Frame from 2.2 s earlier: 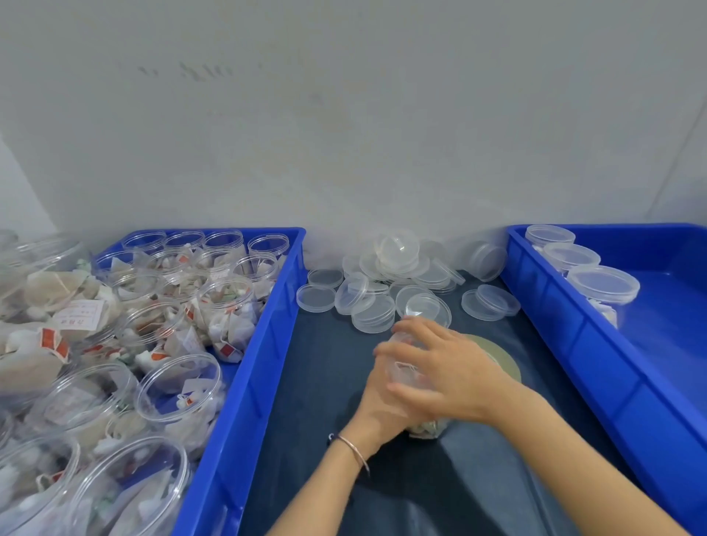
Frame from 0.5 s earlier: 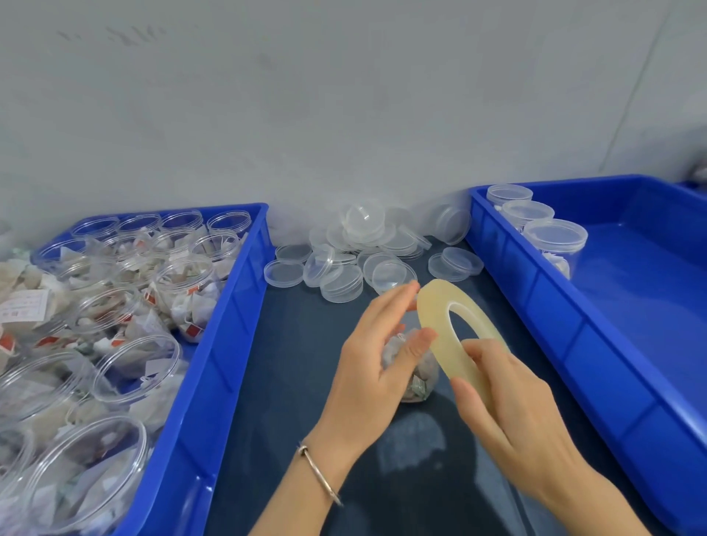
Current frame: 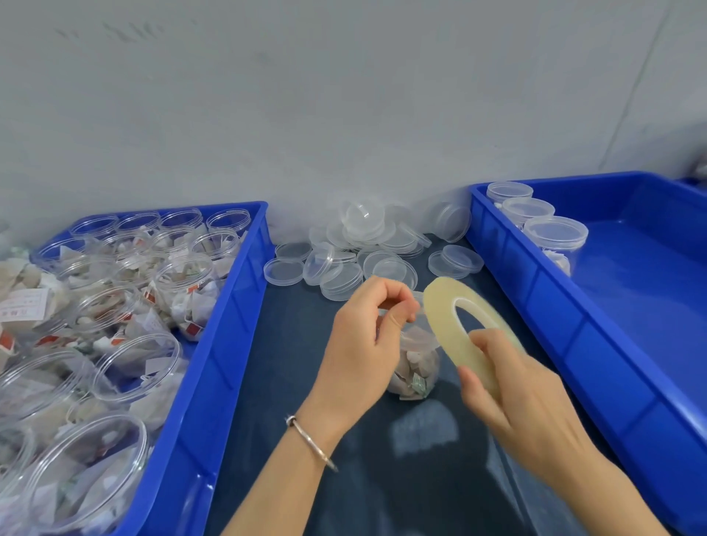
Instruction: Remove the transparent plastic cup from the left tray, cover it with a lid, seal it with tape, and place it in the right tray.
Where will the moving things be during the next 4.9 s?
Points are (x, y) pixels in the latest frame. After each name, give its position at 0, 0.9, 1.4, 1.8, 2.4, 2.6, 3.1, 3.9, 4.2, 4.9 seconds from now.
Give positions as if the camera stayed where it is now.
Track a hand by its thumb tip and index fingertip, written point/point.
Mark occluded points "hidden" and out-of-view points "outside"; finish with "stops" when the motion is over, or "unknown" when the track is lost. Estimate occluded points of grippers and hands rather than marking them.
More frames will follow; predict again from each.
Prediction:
roll of clear yellowish tape: (473, 335) (529, 327) (521, 327) (520, 328) (516, 328) (513, 325) (510, 324) (515, 326) (513, 316) (476, 294)
left hand: (409, 301)/(417, 312) (387, 354)/(381, 348) (385, 357)/(377, 346) (386, 354)/(379, 344) (384, 353)/(375, 342) (383, 341)/(375, 330) (389, 337)/(386, 297) (447, 361)/(406, 314) (442, 365)/(406, 315) (428, 382)/(410, 317)
right hand: (456, 374)/(461, 357) (472, 361)/(462, 291) (465, 351)/(452, 317) (465, 352)/(452, 320) (464, 343)/(445, 308) (457, 340)/(444, 309) (459, 342)/(437, 299) (483, 346)/(495, 318) (501, 344)/(529, 349) (453, 312)/(486, 316)

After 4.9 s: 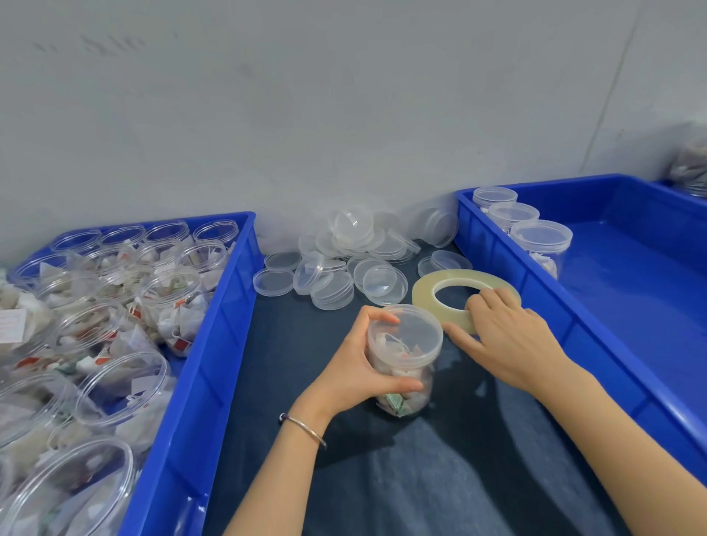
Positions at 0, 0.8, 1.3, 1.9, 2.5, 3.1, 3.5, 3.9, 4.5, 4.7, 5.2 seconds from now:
clear plastic cup of sachets: (403, 372) (395, 370) (385, 376) (395, 371) (396, 369) (390, 370) (391, 362) (394, 365) (401, 348) (376, 323) (371, 328)
translucent round lid: (404, 334) (393, 332) (383, 338) (395, 333) (401, 325) (395, 329) (394, 325) (398, 325) (406, 308) (373, 285) (367, 286)
roll of clear yellowish tape: (466, 300) (481, 307) (487, 302) (458, 306) (468, 299) (458, 308) (460, 307) (463, 309) (494, 317) (457, 303) (439, 339)
left hand: (421, 390)/(401, 325) (427, 366)/(381, 313) (405, 387)/(385, 318) (390, 371)/(388, 310) (444, 346)/(409, 294) (417, 353)/(422, 307) (433, 326)/(423, 312) (437, 333)/(425, 316) (425, 309)/(424, 295) (398, 284)/(398, 280) (398, 305)/(395, 268)
right hand: (444, 319)/(476, 322) (458, 344)/(480, 336) (468, 327)/(513, 331) (437, 324)/(469, 328) (458, 328)/(484, 328) (431, 322)/(462, 327) (432, 318)/(458, 326) (437, 322)/(464, 333) (450, 307)/(471, 323) (416, 316)/(441, 337) (400, 357)/(420, 292)

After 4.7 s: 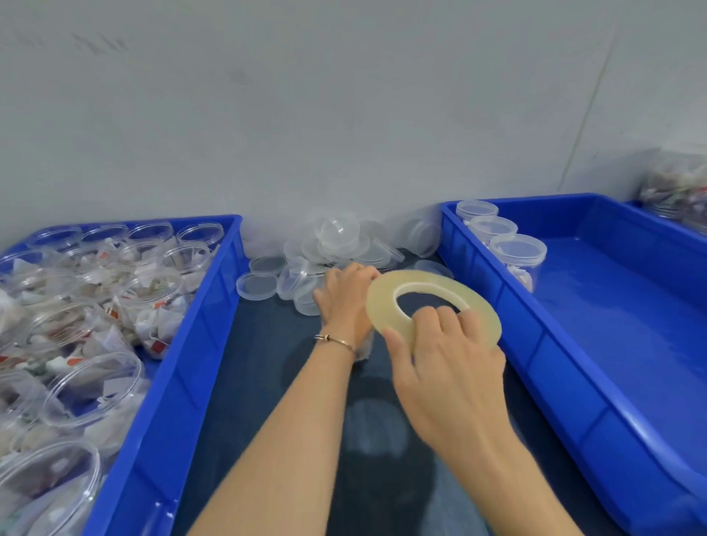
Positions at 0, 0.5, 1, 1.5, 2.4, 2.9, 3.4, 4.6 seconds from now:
clear plastic cup of sachets: (356, 329) (349, 334) (559, 270) (547, 304) stops
translucent round lid: (353, 292) (346, 293) (558, 240) (550, 275) stops
roll of clear yellowish tape: (433, 312) (418, 346) stops
clear plastic cup of sachets: (102, 408) (102, 408) (102, 408) (102, 408) (102, 408) (107, 402) (102, 394) (328, 362)
left hand: (378, 292)/(379, 287) (377, 312)/(376, 276) (564, 280)/(556, 240) (564, 322)/(553, 297) (132, 336)/(114, 313) (70, 368)/(93, 351) (71, 382)/(108, 347) (319, 332)/(314, 340)
right hand: (390, 323)/(415, 344) (378, 364)/(400, 300) (550, 270)/(582, 239) (549, 305)/(553, 303) (147, 349)/(163, 279) (143, 385)/(142, 338) (116, 398)/(107, 357) (357, 329)/(366, 299)

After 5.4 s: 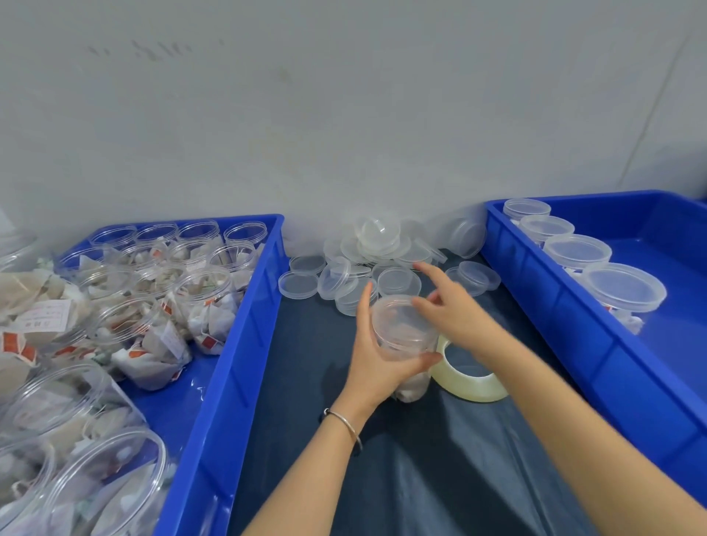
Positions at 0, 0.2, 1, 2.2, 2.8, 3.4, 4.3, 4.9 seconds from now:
roll of clear yellowish tape: (473, 364) (473, 364) (473, 364) (512, 355) (543, 382) (525, 365) (522, 372) (525, 380)
clear plastic cup of sachets: (405, 359) (405, 365) (424, 386) (424, 362) stops
translucent round lid: (404, 320) (401, 322) (423, 345) (416, 328) stops
left hand: (441, 361)/(382, 286) (421, 363)/(393, 300) (440, 354)/(443, 335) (392, 310)/(360, 274) (484, 305)/(489, 293) (535, 386)/(516, 323) (516, 387)/(499, 379) (500, 390)/(508, 389)
right hand: (414, 299)/(401, 277) (371, 322)/(366, 297) (385, 353)/(393, 339) (528, 336)/(523, 369) (543, 425)/(544, 408) (526, 384)/(518, 390) (545, 385)/(522, 398) (544, 393)/(528, 414)

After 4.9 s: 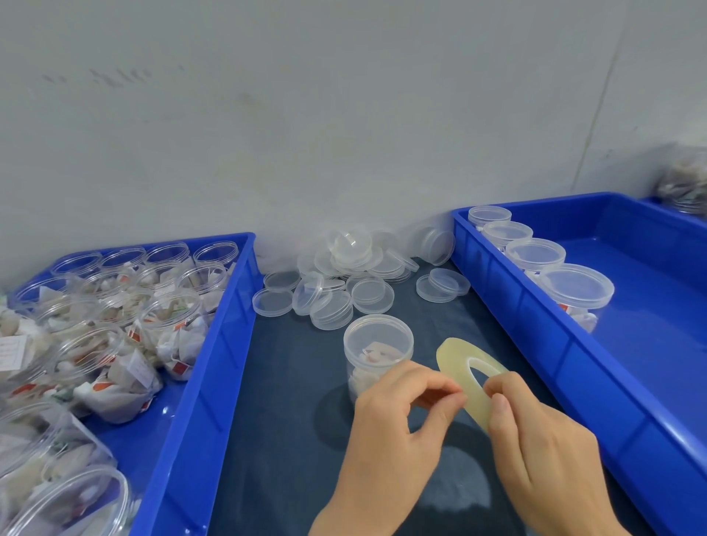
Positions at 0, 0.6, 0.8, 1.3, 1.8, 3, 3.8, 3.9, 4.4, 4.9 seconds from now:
roll of clear yellowish tape: (478, 384) (475, 383) (490, 378) (492, 356) (490, 350) (472, 349) (479, 348) (486, 342) (496, 320) (450, 291)
left hand: (458, 395)/(465, 394) (452, 379)/(451, 392) (391, 352)/(393, 362) (348, 391)/(349, 402) (347, 379)/(348, 390) (349, 361)/(345, 361) (419, 390)/(374, 332) (416, 383)/(377, 330) (399, 388)/(358, 336) (390, 394)/(353, 340)
right hand: (498, 395)/(488, 415) (485, 416)/(467, 387) (483, 413)/(477, 337) (449, 366)/(424, 332) (447, 361)/(422, 329) (431, 352)/(411, 331) (437, 348)/(427, 314) (443, 350)/(453, 317) (470, 336)/(501, 343) (419, 312)/(450, 309)

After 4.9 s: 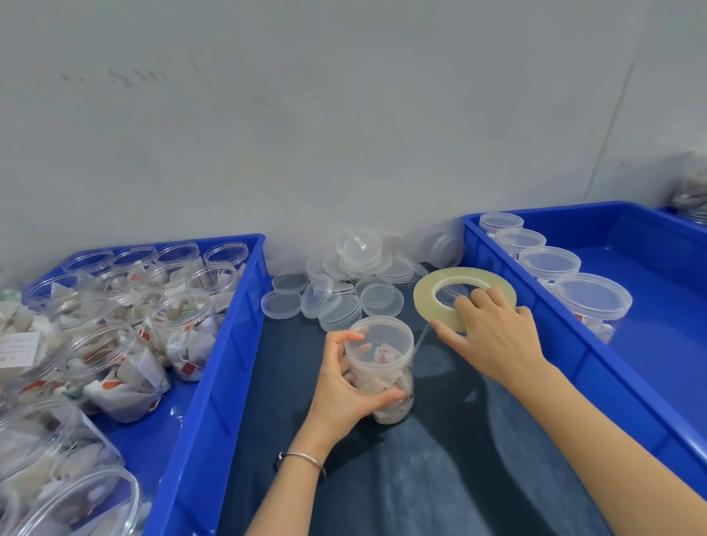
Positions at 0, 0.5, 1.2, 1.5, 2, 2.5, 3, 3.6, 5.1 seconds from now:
roll of clear yellowish tape: (464, 298) (441, 309) (450, 325) (478, 320) (443, 318) (455, 319) (436, 328) (429, 322) (451, 317)
clear plastic cup of sachets: (382, 378) (376, 377) (374, 390) (376, 394) (380, 396) (379, 394) (364, 388) (366, 386) (369, 367)
translucent round lid: (379, 343) (376, 340) (371, 349) (372, 353) (382, 354) (375, 349) (362, 346) (359, 345) (365, 328)
left hand: (401, 402)/(365, 345) (382, 399)/(377, 333) (412, 374)/(388, 319) (407, 383)/(400, 325) (379, 387)/(428, 354) (416, 364)/(382, 315) (381, 383)/(391, 333) (396, 346)/(388, 328) (400, 341)/(396, 312)
right hand: (432, 318)/(462, 317) (416, 325)/(445, 333) (436, 357)/(459, 352) (469, 343)/(489, 345) (413, 336)/(446, 336) (426, 339)/(446, 339) (417, 347)/(442, 349) (402, 338)/(426, 344) (416, 325)/(438, 333)

